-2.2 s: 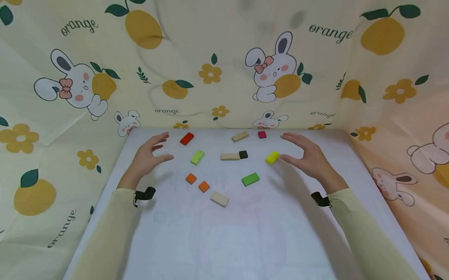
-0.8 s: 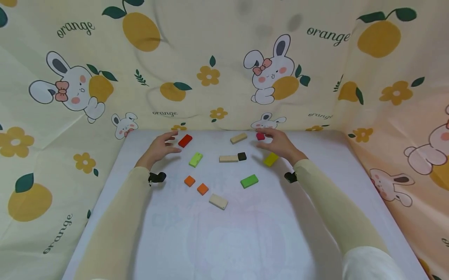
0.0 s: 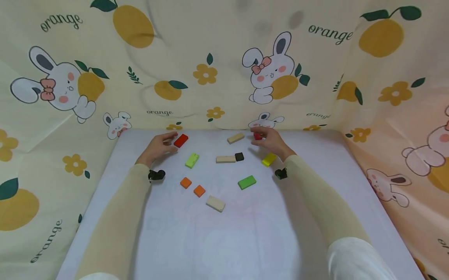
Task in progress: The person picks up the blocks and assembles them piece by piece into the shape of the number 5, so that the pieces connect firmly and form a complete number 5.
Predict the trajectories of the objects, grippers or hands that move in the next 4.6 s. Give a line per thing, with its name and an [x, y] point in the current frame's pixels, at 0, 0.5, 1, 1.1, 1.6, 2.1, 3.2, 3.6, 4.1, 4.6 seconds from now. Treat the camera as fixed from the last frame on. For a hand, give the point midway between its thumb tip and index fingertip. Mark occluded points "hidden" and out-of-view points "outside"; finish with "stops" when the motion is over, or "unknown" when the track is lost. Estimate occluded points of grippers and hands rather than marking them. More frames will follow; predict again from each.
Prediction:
red rectangular block: [181, 141] [181, 141] [182, 140] [183, 141] [184, 142] [184, 142] [182, 144] [180, 143] [196, 137] [209, 136]
left hand: [182, 141] [184, 139] [187, 140] [187, 141] [188, 142] [188, 142] [188, 144] [186, 142] [201, 137] [214, 137]
right hand: [255, 135] [254, 134] [255, 134] [253, 134] [247, 134] [247, 135] [245, 138] [246, 137] [247, 135] [243, 134]

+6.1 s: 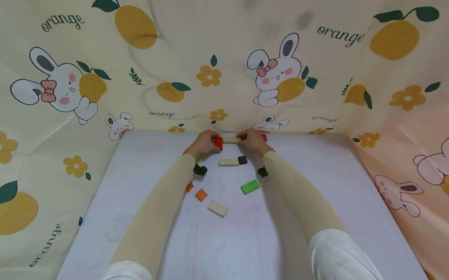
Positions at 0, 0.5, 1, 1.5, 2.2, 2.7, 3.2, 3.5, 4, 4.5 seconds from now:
pink cube block: [264, 138] [264, 138] [264, 138] [264, 138] [264, 138] [264, 138] [262, 138] [262, 137] [258, 137] [249, 136]
right hand: [241, 140] [240, 140] [240, 141] [240, 141] [252, 130] [267, 131] [268, 137] [267, 138] [263, 136] [255, 136]

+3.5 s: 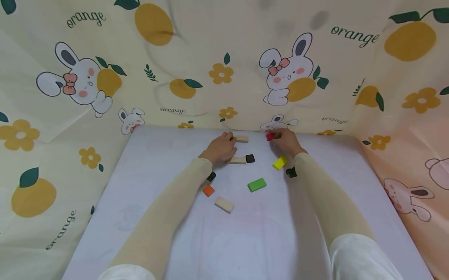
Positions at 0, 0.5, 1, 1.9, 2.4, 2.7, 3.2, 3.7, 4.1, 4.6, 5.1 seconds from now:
pink cube block: [270, 136] [266, 136] [258, 135] [252, 139] [251, 140] [251, 140] [251, 140] [251, 141] [252, 141] hidden hidden
left hand: [240, 144] [240, 144] [240, 145] [241, 145] [241, 144] [241, 144] [242, 142] [243, 139] [231, 120] [207, 154] [207, 160]
right hand: [275, 137] [271, 136] [263, 136] [257, 139] [256, 140] [256, 140] [256, 141] [258, 137] [259, 129] [240, 139] [237, 141]

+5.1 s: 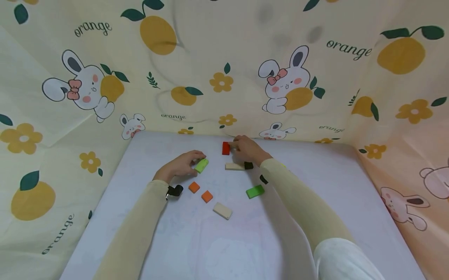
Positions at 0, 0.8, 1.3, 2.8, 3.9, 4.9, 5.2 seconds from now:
light green rectangular block: [201, 165] [202, 165] [202, 165] [219, 158] [226, 158] stops
left hand: [206, 165] [207, 165] [207, 165] [224, 158] [231, 159] stops

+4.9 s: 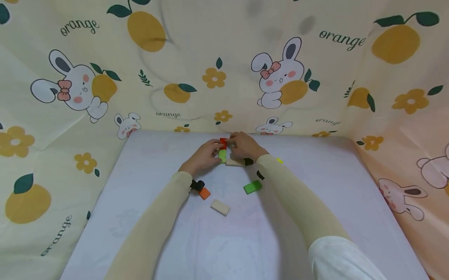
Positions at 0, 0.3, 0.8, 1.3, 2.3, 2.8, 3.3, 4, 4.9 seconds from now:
right hand: [232, 144] [233, 144] [233, 145] [245, 145] [242, 163] stops

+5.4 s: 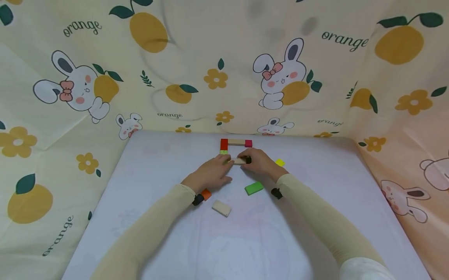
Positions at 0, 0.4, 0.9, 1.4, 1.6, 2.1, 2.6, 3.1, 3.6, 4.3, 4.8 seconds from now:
right hand: [243, 162] [246, 158] [253, 160] [254, 161] [254, 162] [252, 163] [252, 161] [261, 152] [286, 156] [282, 166] [282, 166]

